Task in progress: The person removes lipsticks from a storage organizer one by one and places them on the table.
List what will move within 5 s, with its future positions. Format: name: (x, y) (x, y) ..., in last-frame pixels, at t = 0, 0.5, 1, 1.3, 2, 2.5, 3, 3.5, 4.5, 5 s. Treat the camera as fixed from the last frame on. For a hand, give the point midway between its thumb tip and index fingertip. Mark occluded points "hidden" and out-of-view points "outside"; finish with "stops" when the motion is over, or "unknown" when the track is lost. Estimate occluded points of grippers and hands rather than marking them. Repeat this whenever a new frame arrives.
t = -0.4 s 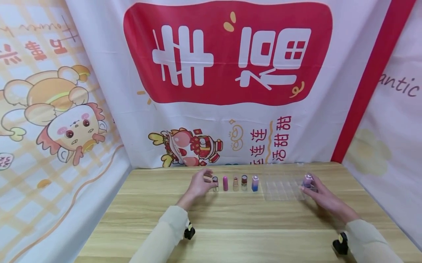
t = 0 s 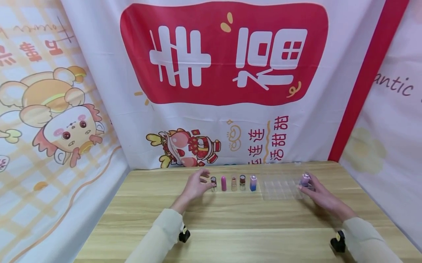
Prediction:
left hand: (209, 178) (208, 178) (212, 180) (217, 182) (236, 183) (256, 181) (279, 175) (294, 174) (302, 176) (302, 178)

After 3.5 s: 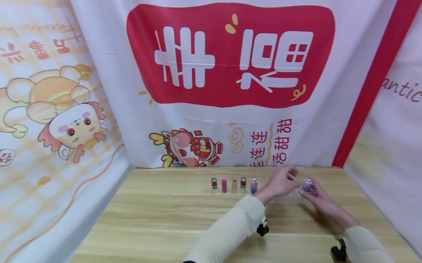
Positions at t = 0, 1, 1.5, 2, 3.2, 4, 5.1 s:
pink and blue gradient lipstick: (308, 185) (308, 185) (307, 184) (308, 180) (292, 179) (268, 189) (208, 189)
left hand: (295, 178) (304, 180) (304, 182) (307, 176) (292, 175) (268, 184) (207, 185)

